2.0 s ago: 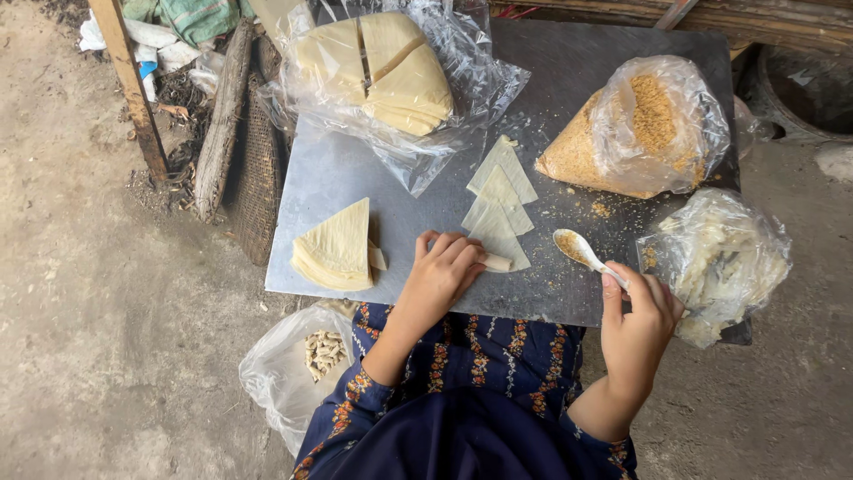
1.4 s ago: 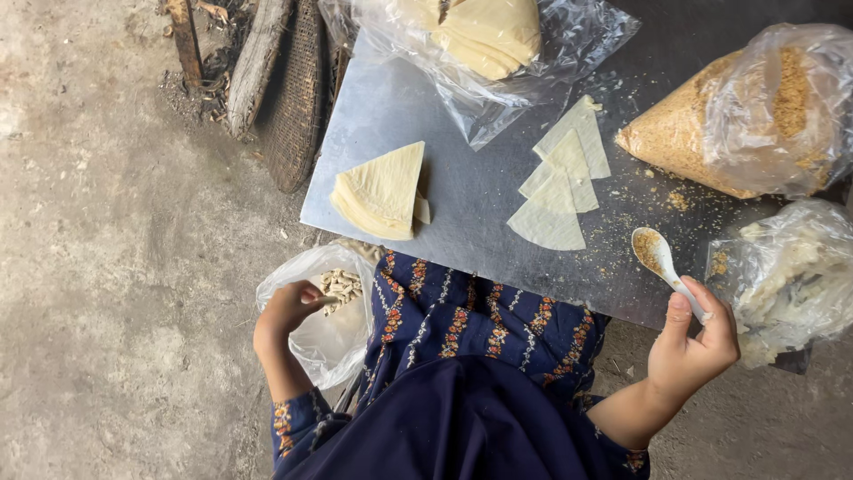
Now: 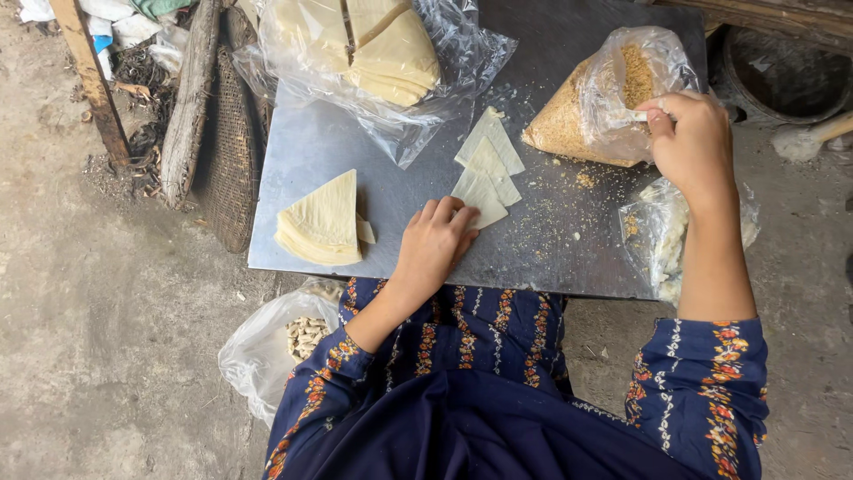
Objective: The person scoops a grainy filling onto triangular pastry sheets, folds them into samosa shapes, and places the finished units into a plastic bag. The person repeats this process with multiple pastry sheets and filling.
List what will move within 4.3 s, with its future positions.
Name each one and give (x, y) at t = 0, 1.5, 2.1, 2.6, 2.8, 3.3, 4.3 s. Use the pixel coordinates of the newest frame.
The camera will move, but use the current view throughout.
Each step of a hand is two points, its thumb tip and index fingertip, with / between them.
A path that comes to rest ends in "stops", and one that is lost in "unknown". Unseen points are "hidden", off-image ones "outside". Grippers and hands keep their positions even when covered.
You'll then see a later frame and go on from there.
white soup spoon: (632, 117) (521, 253) (550, 245) (579, 238) stops
triangular pastry sheet: (478, 201) (484, 258) (486, 258) (489, 258) (486, 258) (483, 250) (477, 242)
left hand: (476, 234)/(475, 216) (471, 288)/(466, 277) (475, 282)/(477, 267) (482, 288)/(490, 266) (480, 288)/(486, 270) (479, 279)/(478, 267) (477, 255)/(478, 244)
right hand: (655, 112)/(644, 108) (541, 273)/(536, 263) (573, 270)/(566, 259) (535, 279)/(551, 264) (508, 289)/(516, 274) (486, 290)/(493, 264) (487, 254)/(485, 239)

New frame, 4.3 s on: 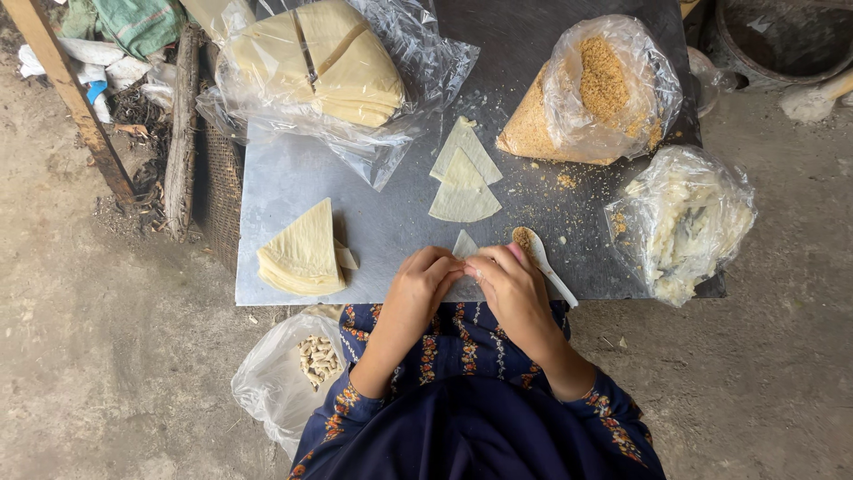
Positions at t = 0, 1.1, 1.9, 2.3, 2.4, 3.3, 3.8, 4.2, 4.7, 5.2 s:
white soup spoon: (542, 263) (542, 263) (542, 263) (542, 263) (542, 263) (544, 254) (486, 203) (475, 203) (478, 201) (546, 191)
triangular pastry sheet: (465, 256) (466, 251) (464, 247) (462, 243) (460, 242) (352, 347) hidden hidden hidden hidden
left hand: (460, 274)/(460, 263) (463, 264)/(460, 244) (458, 259)/(458, 237) (459, 260)/(457, 235) (460, 262)/(460, 236) (347, 352)/(348, 342) (329, 354)/(327, 359) (432, 273)/(432, 258) (444, 236)/(439, 207) (450, 226)/(464, 193)
right hand: (471, 272)/(467, 257) (475, 263)/(469, 241) (468, 259)/(470, 229) (473, 252)/(469, 227) (476, 250)/(468, 227) (571, 269)/(574, 255) (514, 219)/(517, 203) (515, 226)/(505, 206) (513, 228)/(502, 211) (563, 214)/(582, 198)

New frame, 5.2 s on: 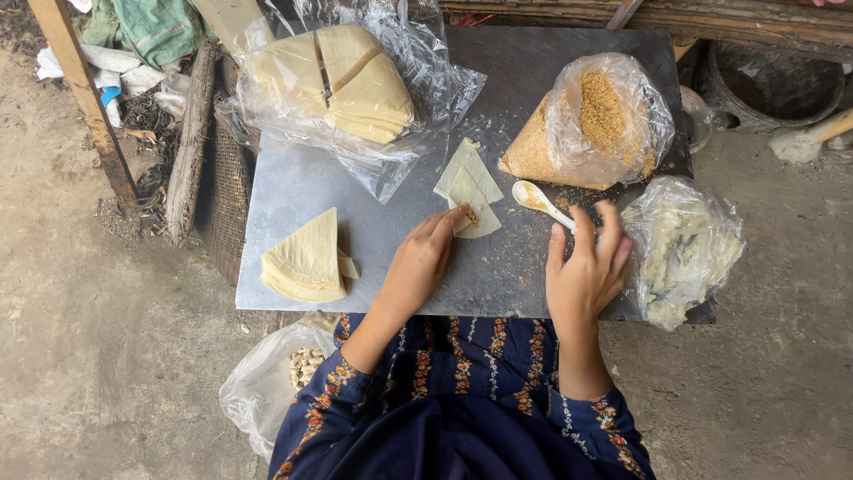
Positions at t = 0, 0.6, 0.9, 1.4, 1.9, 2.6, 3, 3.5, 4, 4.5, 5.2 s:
triangular pastry sheet: (473, 209) (470, 207) (470, 226) (472, 265) (474, 265) (470, 274) (470, 272) (470, 276) (474, 276) (470, 275) (483, 279)
left hand: (450, 235)/(465, 202) (451, 236)/(461, 219) (458, 252)/(463, 239) (461, 306)/(467, 289) (463, 306)/(466, 291) (459, 297)/(460, 287) (465, 297)/(467, 285) (465, 297)/(467, 285) (474, 294)/(470, 283) (471, 291)/(471, 277) (478, 295)/(484, 276)
right hand: (560, 227)/(578, 212) (489, 228)/(496, 222) (492, 246)/(496, 243) (485, 306)/(489, 287) (476, 314)/(484, 286) (475, 298)/(479, 288) (476, 282)/(481, 274) (474, 290)/(476, 280) (475, 296)/(480, 282) (475, 286)/(478, 276) (485, 284)/(488, 274)

